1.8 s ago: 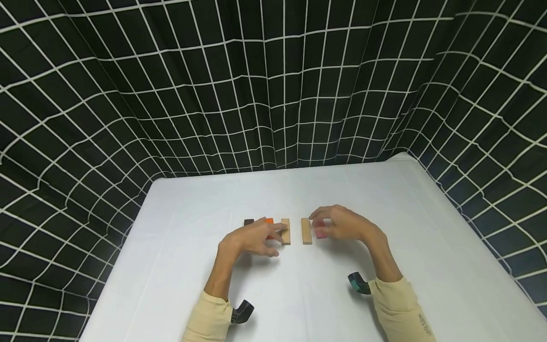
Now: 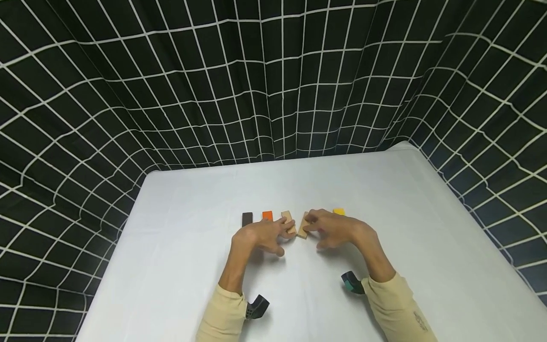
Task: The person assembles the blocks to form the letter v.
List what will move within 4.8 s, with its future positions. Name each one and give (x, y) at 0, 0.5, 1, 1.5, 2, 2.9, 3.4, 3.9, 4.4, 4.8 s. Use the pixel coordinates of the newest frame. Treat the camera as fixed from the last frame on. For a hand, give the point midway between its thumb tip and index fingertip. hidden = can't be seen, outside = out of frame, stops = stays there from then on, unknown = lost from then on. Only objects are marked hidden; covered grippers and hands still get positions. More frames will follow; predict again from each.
pink block: (320, 219) (320, 219) (320, 219) (320, 219) (320, 219) (320, 219) (321, 221) (320, 199) (314, 201) (313, 203)
right hand: (316, 239) (316, 240) (317, 244) (317, 242) (315, 239) (325, 224) (327, 224) (326, 201) (316, 205) (319, 204)

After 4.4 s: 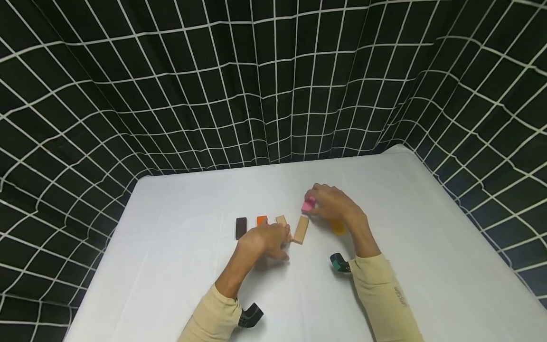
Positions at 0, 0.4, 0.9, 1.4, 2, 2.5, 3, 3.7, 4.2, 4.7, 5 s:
right hand: (311, 208) (315, 208) (313, 213) (312, 215) (312, 216) (312, 215) (305, 219) stops

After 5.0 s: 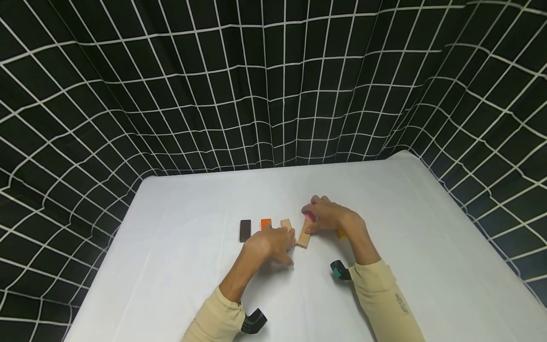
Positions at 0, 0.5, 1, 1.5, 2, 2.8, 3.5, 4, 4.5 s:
yellow block: (341, 234) (341, 234) (341, 234) (341, 234) (341, 234) (339, 228) (340, 229) (340, 229) (338, 219)
right hand: (309, 224) (313, 221) (313, 222) (324, 214) (341, 225) (343, 232) (346, 232) (345, 231) (345, 221)

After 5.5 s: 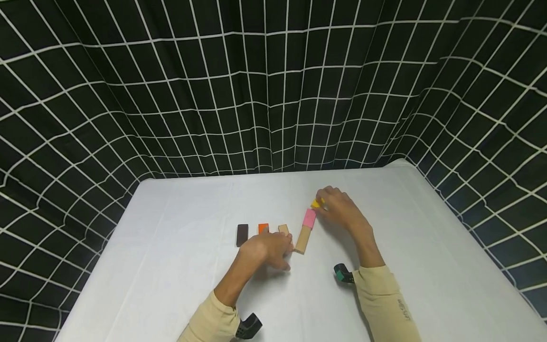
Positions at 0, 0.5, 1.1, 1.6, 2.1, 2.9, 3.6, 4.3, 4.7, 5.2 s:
left hand: (297, 258) (297, 257) (297, 258) (296, 256) (297, 258) (296, 257) (294, 258) (297, 253) (282, 236) (264, 232)
right hand: (324, 207) (319, 207) (323, 211) (321, 211) (322, 212) (321, 212) (322, 219) stops

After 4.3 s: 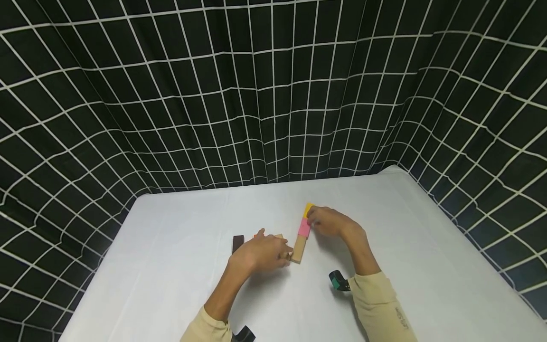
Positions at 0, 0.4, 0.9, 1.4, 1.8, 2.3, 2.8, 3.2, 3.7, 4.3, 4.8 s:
orange block: (259, 239) (259, 239) (259, 239) (259, 246) (260, 248) (261, 247) (260, 235) (266, 217) (271, 218) (273, 222) (272, 225)
left hand: (294, 260) (278, 244) (261, 240) (269, 250) (268, 251) (267, 251) (267, 235) (274, 218) (277, 218) (280, 224) (280, 225)

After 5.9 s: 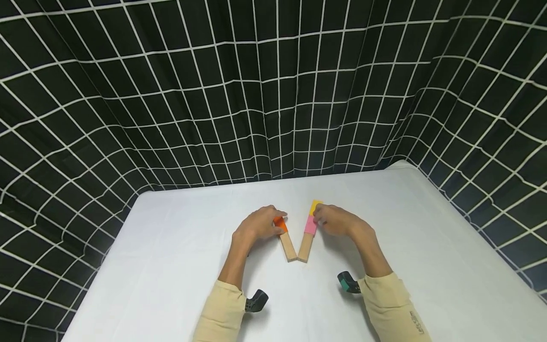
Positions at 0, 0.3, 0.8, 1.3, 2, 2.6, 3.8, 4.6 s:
dark brown block: (246, 251) (246, 251) (246, 251) (246, 251) (246, 251) (246, 251) (247, 245) (270, 211)
left hand: (290, 225) (291, 226) (291, 226) (291, 228) (278, 217) (256, 244) (255, 247) (277, 210)

